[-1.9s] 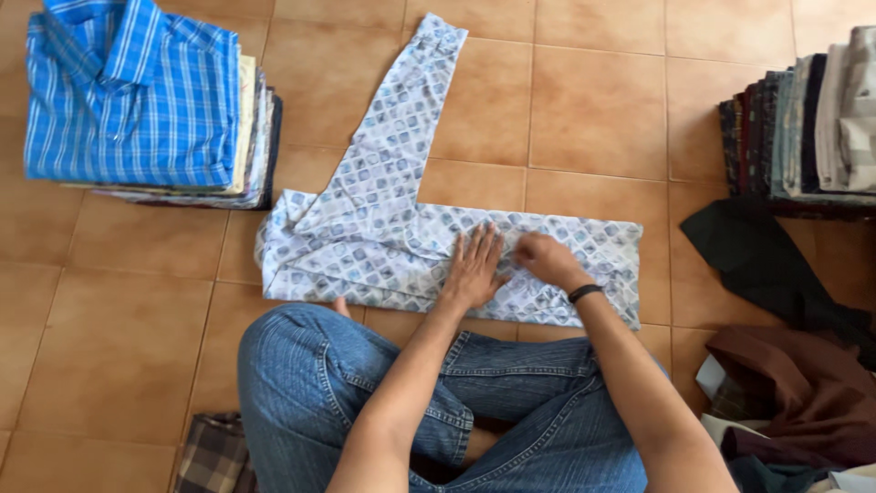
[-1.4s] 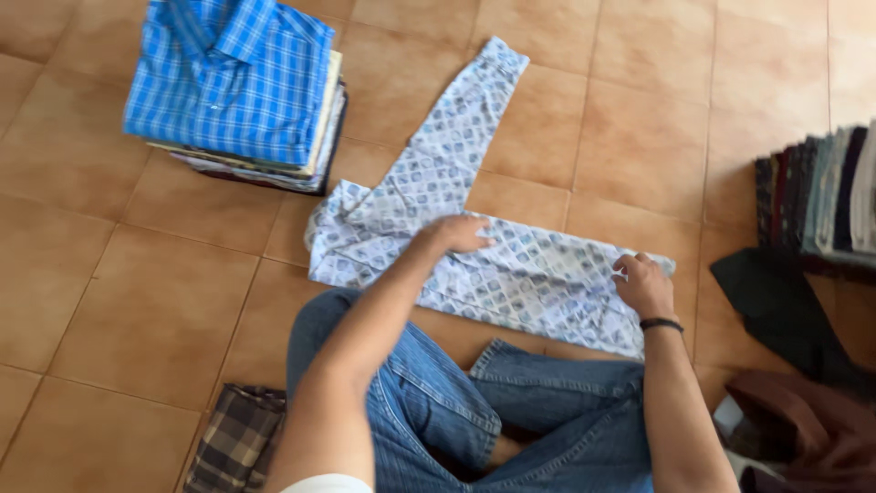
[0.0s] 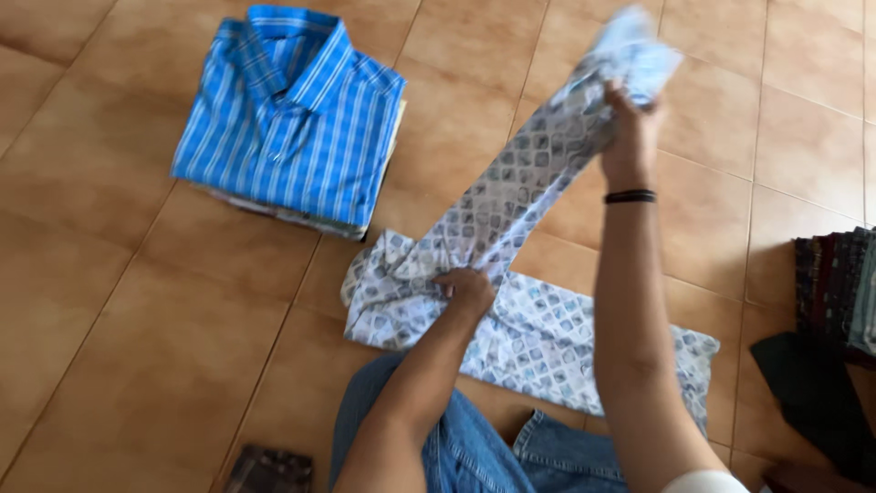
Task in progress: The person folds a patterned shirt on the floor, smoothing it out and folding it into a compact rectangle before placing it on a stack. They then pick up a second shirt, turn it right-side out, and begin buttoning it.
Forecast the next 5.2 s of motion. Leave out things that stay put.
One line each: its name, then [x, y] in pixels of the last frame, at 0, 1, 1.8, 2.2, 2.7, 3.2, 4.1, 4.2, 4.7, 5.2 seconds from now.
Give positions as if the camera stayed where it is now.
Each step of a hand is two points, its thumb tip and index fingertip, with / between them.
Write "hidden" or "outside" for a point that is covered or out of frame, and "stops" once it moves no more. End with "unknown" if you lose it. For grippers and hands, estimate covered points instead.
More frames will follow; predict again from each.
white and blue diamond-patterned shirt: [513, 322] [523, 386] [530, 361] [537, 335] [522, 333] [520, 326] [532, 337] [535, 336] [518, 328] [552, 315]
left hand: [482, 289]/[470, 288] [440, 257]/[471, 233] [397, 295]/[402, 291] [406, 286]/[415, 279] [400, 268]/[410, 259] [400, 257]/[406, 248] [401, 259]/[410, 257] [394, 268]/[405, 263] [424, 270]/[430, 259] [480, 281]/[474, 242]
right hand: [613, 82]/[636, 66] outside outside [693, 339]/[705, 327] [663, 328]/[664, 323] [655, 338]/[678, 332] [478, 355]/[476, 350] [477, 360]/[474, 350] [539, 320]/[529, 298] [616, 331]/[619, 303]

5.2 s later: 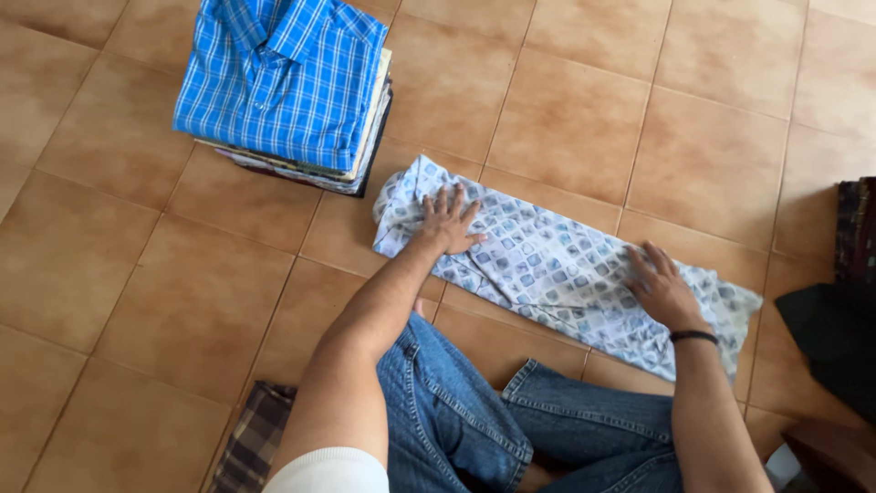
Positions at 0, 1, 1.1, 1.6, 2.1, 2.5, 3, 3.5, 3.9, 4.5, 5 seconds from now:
left hand: [482, 235]/[476, 197] [419, 155]/[428, 145] [418, 155]/[430, 149] [426, 149]/[433, 149] [419, 146]/[427, 148] [457, 205]/[460, 186] [433, 195]/[435, 192] [456, 195]/[456, 196] [512, 276]/[512, 226] [445, 191]/[412, 173] [434, 195]/[407, 176]
right hand: [630, 282]/[632, 252] [686, 265]/[701, 256] [682, 270]/[699, 254] [513, 245]/[523, 239] [512, 283]/[510, 265] [560, 254]/[561, 241] [512, 265]/[515, 249] [534, 253]/[530, 244] [690, 289]/[703, 261] [745, 297]/[761, 302] [740, 304]/[757, 306]

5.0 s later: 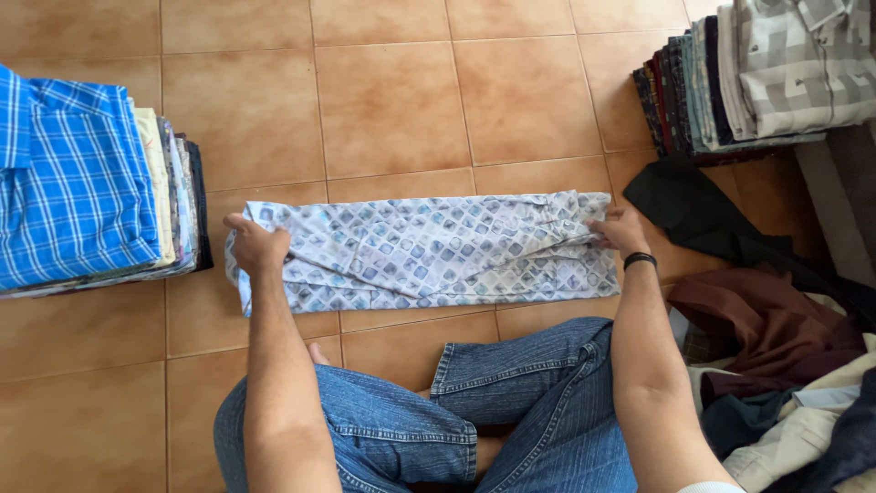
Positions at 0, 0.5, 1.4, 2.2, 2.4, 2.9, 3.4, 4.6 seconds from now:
white and blue diamond-patterned shirt: [427, 252] [430, 253] [437, 255] [434, 258] [439, 250] [435, 252] [440, 246] [431, 234]
left hand: [280, 230]/[240, 223] [280, 214]/[276, 218] [275, 218]/[266, 205] [292, 183]/[284, 168] [385, 216]/[376, 182] [315, 210]/[282, 185] [330, 201]/[289, 177] [384, 212]/[356, 188]
right hand: [589, 221]/[602, 216] [596, 206]/[597, 223] [581, 207]/[584, 202] [586, 193]/[588, 170] [486, 217]/[487, 187] [499, 214]/[498, 182] [504, 211]/[503, 181] [548, 220]/[558, 209]

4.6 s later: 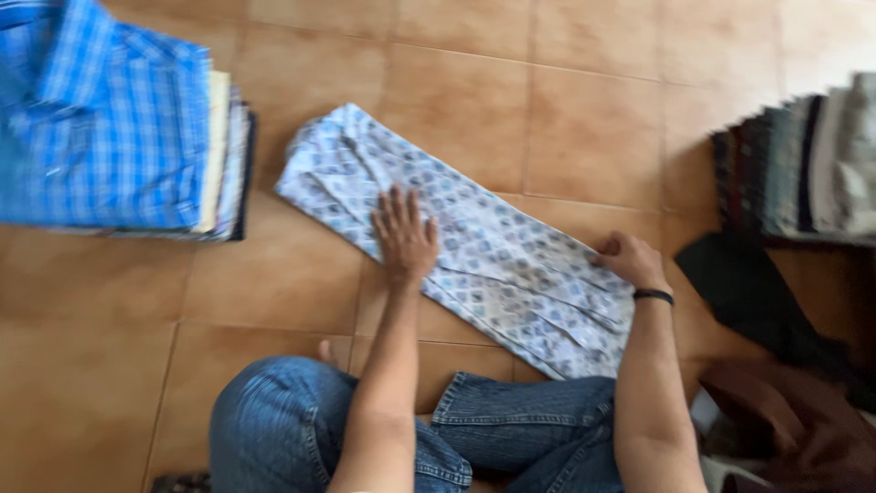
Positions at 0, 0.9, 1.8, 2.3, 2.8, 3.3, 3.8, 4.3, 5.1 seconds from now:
white and blue diamond-patterned shirt: [472, 249] [465, 245] [460, 248] [462, 196] [453, 159] [436, 182] [438, 190] [437, 196] [442, 223]
left hand: [433, 218]/[410, 188] [433, 218]/[410, 189] [475, 258]/[459, 222] [457, 215]/[441, 179] [443, 211]/[435, 175] [433, 295]/[419, 246] [434, 313]/[440, 277] [427, 315]/[432, 280] [406, 330]/[418, 318]
right hand: [593, 261]/[606, 252] [606, 294]/[615, 282] [588, 278]/[604, 265] [539, 276]/[548, 266] [505, 257]/[511, 252] [508, 291]/[515, 276] [455, 347]/[449, 310] [459, 333]/[453, 316] [476, 347]/[465, 331]

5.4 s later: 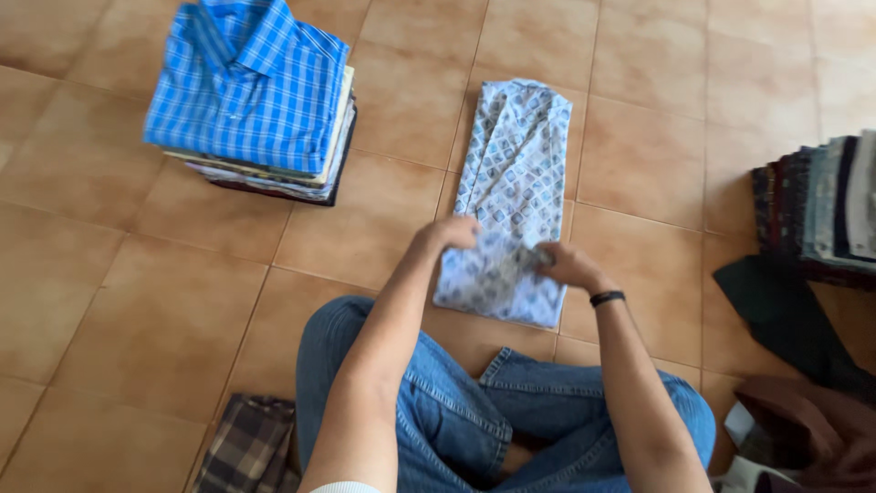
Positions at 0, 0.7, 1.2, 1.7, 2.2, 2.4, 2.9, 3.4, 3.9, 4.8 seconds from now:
white and blue diamond-patterned shirt: [512, 208] [521, 172] [521, 171] [517, 172] [520, 173] [520, 174] [520, 178] [521, 181] [522, 185] [528, 178]
left hand: [469, 244]/[479, 234] [484, 182]/[482, 171] [483, 164]/[473, 148] [452, 188]/[443, 211] [475, 224]/[466, 208] [467, 223]/[442, 208] [469, 246]/[451, 238] [472, 212]/[468, 209] [471, 192]/[477, 197] [480, 177]/[473, 181]
right hand: [536, 269]/[536, 248] [546, 194]/[552, 178] [552, 176]/[568, 161] [562, 239]/[561, 255] [553, 245]/[560, 242] [555, 250]/[566, 244] [541, 276]/[561, 265] [554, 238]/[566, 231] [562, 215]/[564, 223] [568, 203]/[570, 211]

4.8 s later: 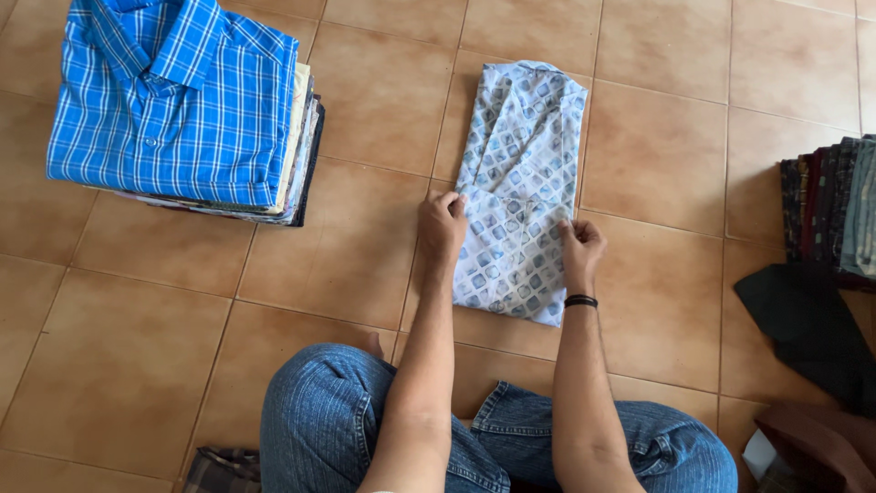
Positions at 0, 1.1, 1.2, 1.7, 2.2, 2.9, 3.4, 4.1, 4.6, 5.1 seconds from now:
white and blue diamond-patterned shirt: [519, 194] [524, 192] [520, 191] [516, 186] [526, 191] [521, 190] [522, 207] [513, 247] [517, 235] [499, 302]
left hand: [465, 197]/[457, 200] [486, 205]/[494, 189] [512, 208]/[522, 196] [530, 209]/[527, 201] [510, 209]/[513, 205] [493, 207]/[484, 175] [491, 231]/[481, 195] [481, 154]/[471, 146] [486, 162]/[482, 159] [419, 311]/[434, 313]
right hand: [563, 219]/[565, 228] [549, 216]/[556, 200] [533, 216]/[533, 204] [534, 204]/[530, 198] [534, 218]/[551, 202] [500, 239]/[513, 207] [498, 262]/[513, 228] [563, 179]/[567, 170] [579, 186]/[585, 171] [561, 355]/[544, 345]

